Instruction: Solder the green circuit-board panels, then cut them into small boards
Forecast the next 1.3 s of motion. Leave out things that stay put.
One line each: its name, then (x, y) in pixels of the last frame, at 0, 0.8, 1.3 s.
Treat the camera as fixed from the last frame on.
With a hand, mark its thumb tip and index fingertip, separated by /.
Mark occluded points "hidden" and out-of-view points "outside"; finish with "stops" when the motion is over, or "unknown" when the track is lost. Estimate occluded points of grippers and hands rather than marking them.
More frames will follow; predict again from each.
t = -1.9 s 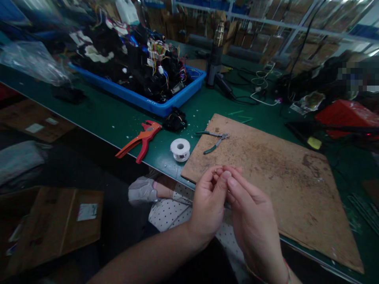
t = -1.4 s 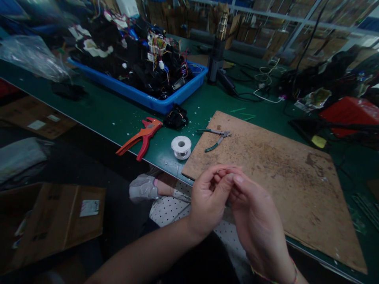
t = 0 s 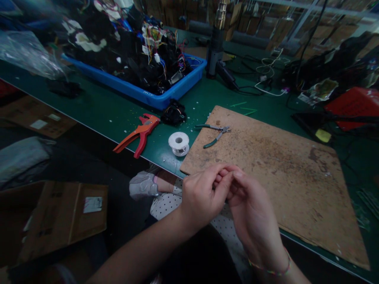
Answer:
left hand: (230, 177)/(229, 169) (230, 179)/(230, 169) (228, 166)/(228, 173)
right hand: (236, 172)/(226, 169) (234, 172)/(225, 170) (232, 176)/(229, 162)

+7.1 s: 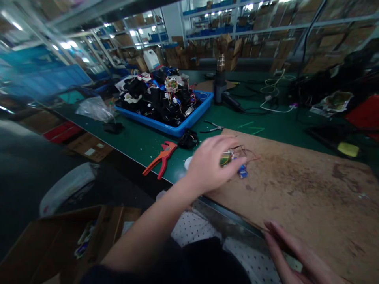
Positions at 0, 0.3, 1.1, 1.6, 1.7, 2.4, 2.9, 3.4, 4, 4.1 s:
white solder wire spool: (188, 163) (194, 170) (148, 150) (198, 215) (251, 243) (292, 225) (317, 214) stops
green circuit board in white housing with battery: (226, 159) (221, 161) (216, 160) (223, 160) (223, 160) (225, 161) (218, 161) (205, 170) (214, 166) (218, 166)
left hand: (242, 165)/(237, 148) (200, 175)/(196, 158) (156, 152)/(147, 141) (206, 244)/(206, 198) (243, 257)/(246, 207) (226, 176)/(225, 161) (215, 183)/(219, 175) (206, 185)/(209, 185) (212, 174)/(219, 169) (214, 172)/(219, 165)
right hand: (272, 244)/(272, 225) (269, 236)/(265, 220) (223, 159)/(227, 164) (230, 242)/(226, 194) (249, 275)/(252, 215) unknown

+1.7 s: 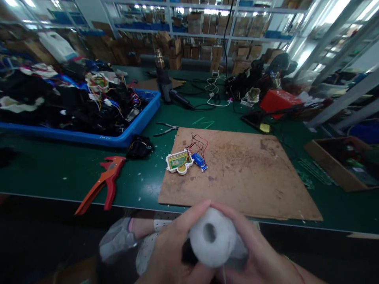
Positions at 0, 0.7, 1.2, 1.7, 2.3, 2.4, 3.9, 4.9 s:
white solder wire spool: (212, 238) (249, 201) (265, 185) stops
green circuit board in white housing with battery: (179, 162) (180, 161) (173, 164) (161, 178) (171, 170) (175, 169) stops
left hand: (213, 249)/(204, 203) (187, 176)/(182, 161) (178, 187)/(180, 177) (168, 193)/(172, 191) (172, 179)/(179, 171) (174, 175)/(178, 166) (130, 163)/(122, 152) (172, 171)/(172, 178)

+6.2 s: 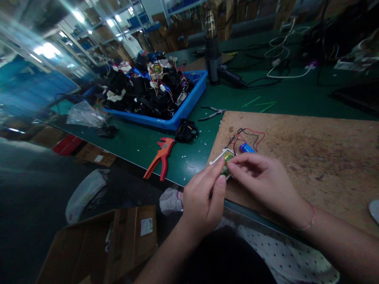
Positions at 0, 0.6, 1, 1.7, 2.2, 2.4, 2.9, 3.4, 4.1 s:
orange and red wire stripper: (163, 154) (163, 154) (155, 163) (190, 201) (188, 202) (191, 202) (192, 202) (191, 201) (169, 196)
green circuit board in white housing with battery: (225, 163) (223, 165) (218, 165) (216, 166) (219, 166) (220, 166) (220, 165) (217, 165) (218, 169)
left hand: (221, 182)/(226, 161) (174, 163)/(157, 148) (155, 178)/(147, 164) (192, 228)/(212, 224) (191, 223)/(207, 227) (195, 222)/(208, 226) (199, 225)/(211, 234) (205, 222)/(203, 237) (190, 236)/(200, 204)
right hand: (229, 167)/(226, 167) (229, 171)/(228, 170) (227, 174)/(226, 173) (224, 186)/(215, 184) (227, 190)/(216, 185) (230, 191)/(217, 181) (231, 190)/(216, 180) (223, 186)/(216, 183) (225, 170)/(228, 173)

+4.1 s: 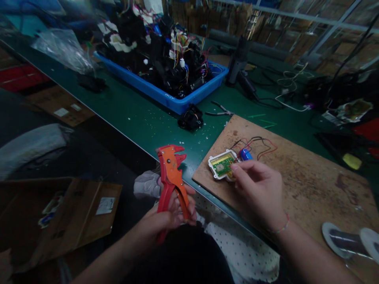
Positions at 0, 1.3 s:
orange and red wire stripper: (172, 177) (195, 187)
left hand: (179, 223)/(194, 193) (189, 214)/(206, 207)
right hand: (232, 167)/(232, 171) (226, 181)/(222, 175)

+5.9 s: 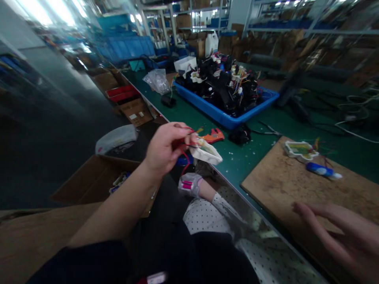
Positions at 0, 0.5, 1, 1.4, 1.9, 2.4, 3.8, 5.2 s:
green circuit board in white housing with battery: (205, 151) (268, 168) (282, 184) (284, 187) (290, 185) (290, 189) (292, 193) (293, 191)
left hand: (184, 128)/(188, 143) (251, 163)/(255, 165) (264, 142)/(270, 141) (256, 175)/(252, 157) (248, 155)/(249, 150) (290, 181)/(290, 180) (288, 179)/(295, 174) (288, 186)/(294, 175)
right hand: (302, 223)/(299, 215) (273, 185)/(271, 165) (280, 187)/(284, 174) (292, 179)/(290, 183) (301, 178)/(294, 174) (294, 187)/(288, 181) (294, 180)/(286, 178) (296, 184)/(289, 183)

